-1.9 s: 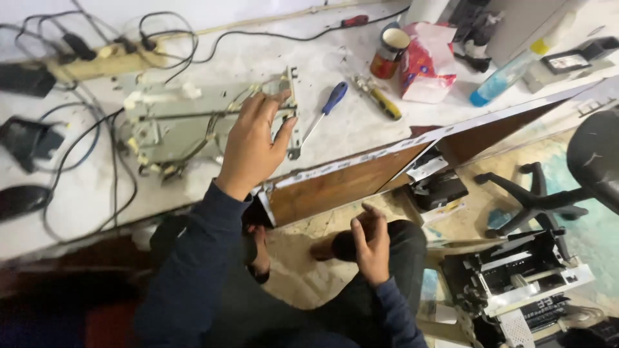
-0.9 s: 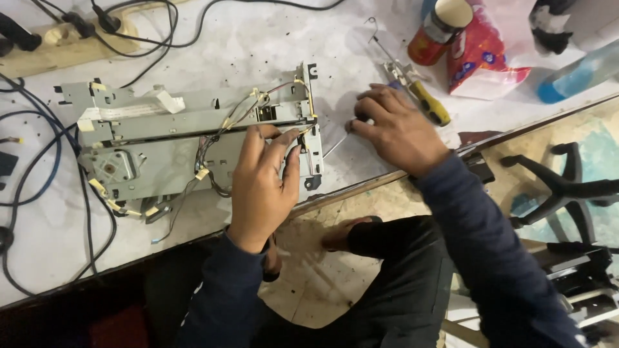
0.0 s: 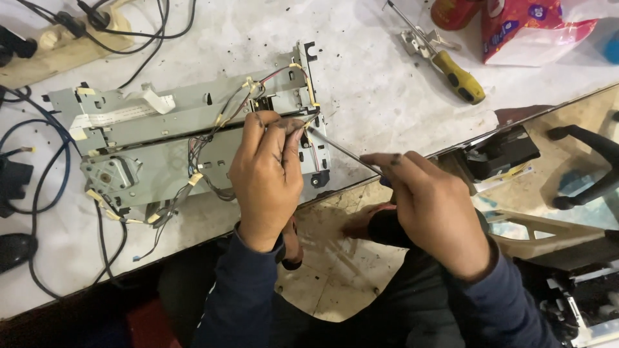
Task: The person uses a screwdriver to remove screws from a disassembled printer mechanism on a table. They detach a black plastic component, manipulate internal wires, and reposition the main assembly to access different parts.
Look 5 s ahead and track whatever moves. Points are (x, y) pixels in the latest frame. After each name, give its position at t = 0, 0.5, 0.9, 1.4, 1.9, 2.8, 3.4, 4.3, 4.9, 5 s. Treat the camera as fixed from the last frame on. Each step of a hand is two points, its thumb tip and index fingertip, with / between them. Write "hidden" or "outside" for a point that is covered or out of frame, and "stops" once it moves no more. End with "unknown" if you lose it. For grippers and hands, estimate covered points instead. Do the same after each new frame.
blue-handled screwdriver: (375, 171) (368, 157) (367, 146) (368, 140) (370, 143) (376, 142) (371, 124) (357, 142) (369, 148) (369, 147)
left hand: (295, 131)/(294, 138) (287, 128)/(285, 133) (285, 123)/(284, 128) (285, 123)/(283, 129) (284, 122)/(283, 127) (287, 123)/(287, 126) (288, 125)/(286, 128) (293, 120)/(283, 127) (284, 120)/(285, 125) (284, 119)/(284, 125)
right hand: (393, 173)/(368, 157) (378, 159)/(359, 142) (374, 146)/(363, 142) (372, 141)/(361, 132) (371, 144)/(357, 137) (381, 140)/(379, 146) (380, 115)/(383, 126) (378, 134)/(365, 132) (367, 134)/(366, 147) (370, 137)/(364, 148)

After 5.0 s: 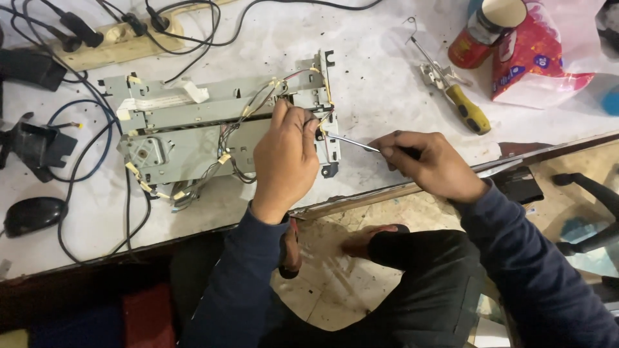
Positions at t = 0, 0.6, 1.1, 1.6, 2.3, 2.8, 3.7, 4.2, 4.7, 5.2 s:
blue-handled screwdriver: (385, 152) (378, 147) (377, 153) (379, 133) (378, 115) (389, 118) (387, 137) (381, 131) (365, 105) (367, 116)
left hand: (311, 123)/(311, 128) (334, 132)/(312, 129) (325, 145)/(311, 131) (327, 147)/(309, 130) (326, 146)/(307, 127) (323, 147)/(309, 128) (326, 129)/(312, 118) (330, 124)/(323, 123) (334, 120)/(330, 125) (336, 124)/(323, 128)
right hand: (384, 148)/(378, 157) (389, 151)/(386, 161) (376, 152)/(373, 164) (383, 130)/(371, 132) (378, 115)/(371, 112) (321, 136)/(345, 128) (385, 141)/(388, 134) (394, 140)/(391, 136) (387, 123)/(380, 106) (334, 100)/(343, 98)

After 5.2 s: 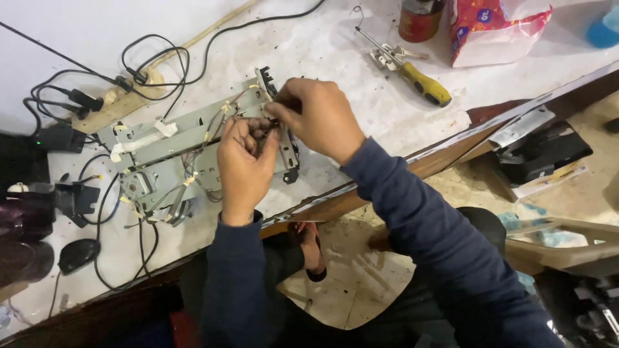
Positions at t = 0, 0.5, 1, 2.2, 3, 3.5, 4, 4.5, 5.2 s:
grey metal printer mechanism with wires: (200, 151) (200, 151) (200, 151) (200, 151) (200, 151) (196, 150) (194, 137) (187, 132) (184, 140)
blue-handled screwdriver: (325, 112) (327, 124) (329, 136) hidden (344, 148) stops
left hand: (273, 130)/(265, 135) (270, 128)/(265, 128) (234, 178)/(235, 179) (220, 203)/(216, 195) (68, 213)/(76, 212) (232, 185)/(195, 133) (205, 154)/(205, 128) (190, 127)/(191, 125) (188, 134)/(186, 142)
right hand: (269, 107)/(279, 104) (282, 103)/(289, 106) (298, 141)/(299, 136) (244, 142)/(254, 134) (359, 248)/(366, 233) (345, 262)/(352, 242) (355, 272)/(359, 250) (360, 275)/(365, 255) (267, 137)/(266, 135)

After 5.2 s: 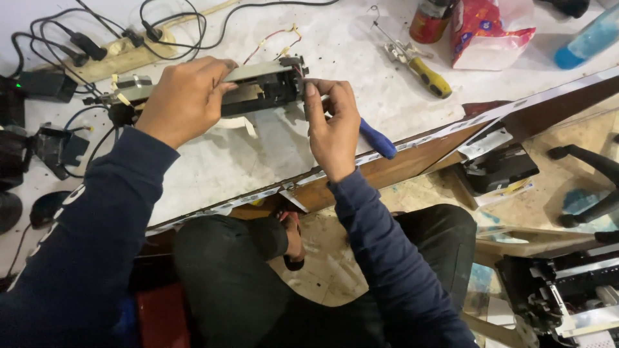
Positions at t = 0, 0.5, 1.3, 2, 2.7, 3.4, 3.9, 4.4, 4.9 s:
grey metal printer mechanism with wires: (213, 92) (209, 95) (214, 95) (241, 91) (253, 90) (243, 86) (240, 81) (245, 75) (232, 75)
left hand: (224, 83)/(221, 90) (219, 82)/(222, 89) (225, 81)/(236, 80) (271, 78)/(257, 43) (321, 91)/(321, 93) (313, 101)/(314, 94) (314, 89)/(311, 90) (315, 94)/(323, 77) (300, 98)/(288, 25)
right hand: (311, 89)/(306, 90) (309, 92)/(307, 101) (316, 95)/(315, 104) (316, 130)/(352, 64) (304, 97)/(319, 50) (293, 106)/(307, 58) (291, 103)/(308, 56) (289, 104)/(332, 43) (323, 85)/(309, 88)

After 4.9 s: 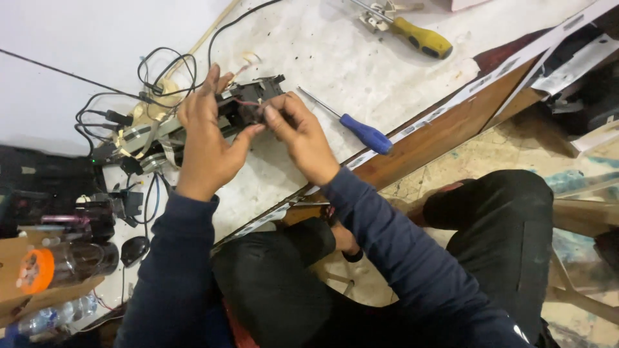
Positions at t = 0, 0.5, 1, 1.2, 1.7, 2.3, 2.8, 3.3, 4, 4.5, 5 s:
left hand: (259, 125)/(211, 65) (255, 121)/(225, 81) (253, 120)/(224, 87) (256, 116)/(221, 81) (260, 109)/(217, 76) (248, 107)/(218, 69) (247, 92)/(210, 55) (160, 58)/(148, 43) (69, 146)/(47, 127) (142, 202)/(171, 103) (134, 173)/(95, 165)
right hand: (267, 110)/(260, 115) (273, 111)/(266, 113) (267, 111)/(257, 119) (262, 114)/(261, 125) (278, 93)/(277, 108) (257, 109)/(268, 120) (235, 205)/(240, 203) (313, 118)/(316, 111) (273, 140)/(276, 114) (302, 151)/(300, 130) (368, 188)/(374, 169)

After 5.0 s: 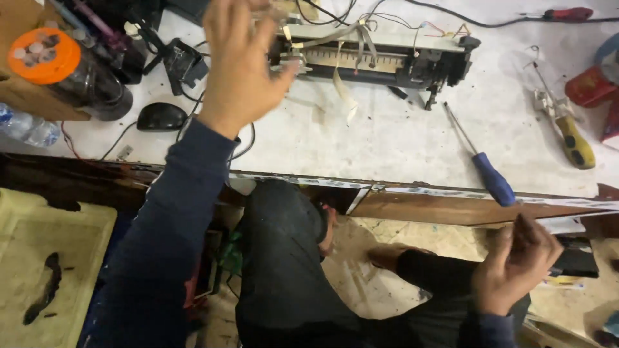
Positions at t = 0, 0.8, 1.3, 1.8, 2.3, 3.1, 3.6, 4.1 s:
grey metal printer mechanism with wires: (368, 58) (368, 58) (368, 58) (368, 58) (365, 57) hidden hidden outside
left hand: (299, 58)/(281, 19) outside/(271, 6) outside/(290, 10) (357, 25)/outside (377, 39)/(366, 41) unknown
right hand: (509, 228)/(525, 217) (438, 244)/(443, 228) (431, 258)/(434, 243) (427, 250)/(429, 236) (451, 259)/(458, 243) (465, 257)/(469, 242) (445, 251)/(448, 234) (431, 209)/(437, 194)

